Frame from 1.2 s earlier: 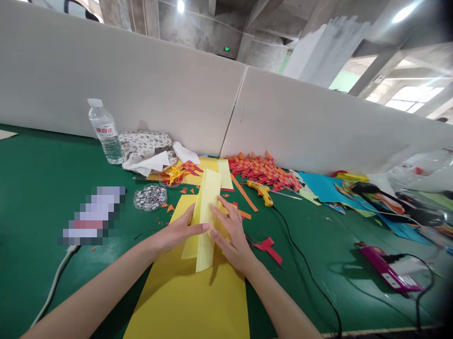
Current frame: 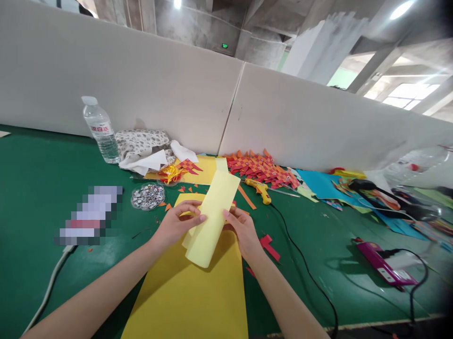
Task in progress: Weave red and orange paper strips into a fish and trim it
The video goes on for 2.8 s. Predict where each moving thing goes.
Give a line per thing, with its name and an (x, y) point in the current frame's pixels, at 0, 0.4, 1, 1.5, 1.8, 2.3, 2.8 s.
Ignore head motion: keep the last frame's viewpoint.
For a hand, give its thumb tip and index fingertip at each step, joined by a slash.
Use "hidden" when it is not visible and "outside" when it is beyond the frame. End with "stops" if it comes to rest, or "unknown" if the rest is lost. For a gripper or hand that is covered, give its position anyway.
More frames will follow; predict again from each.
pale yellow paper sheet: (212, 219) (211, 220) (216, 227) (219, 226) (220, 226) (220, 226) (234, 216)
left hand: (204, 216)/(199, 218) (205, 218)/(202, 220) (209, 222)/(206, 218) (209, 223)/(209, 222) (212, 228)/(212, 227) (211, 228)/(210, 228) (213, 239)/(212, 241)
right hand: (224, 211)/(220, 209) (221, 216)/(217, 209) (217, 221)/(218, 209) (220, 216)/(223, 206) (220, 214)/(224, 205) (217, 220)/(224, 206) (231, 210)/(239, 201)

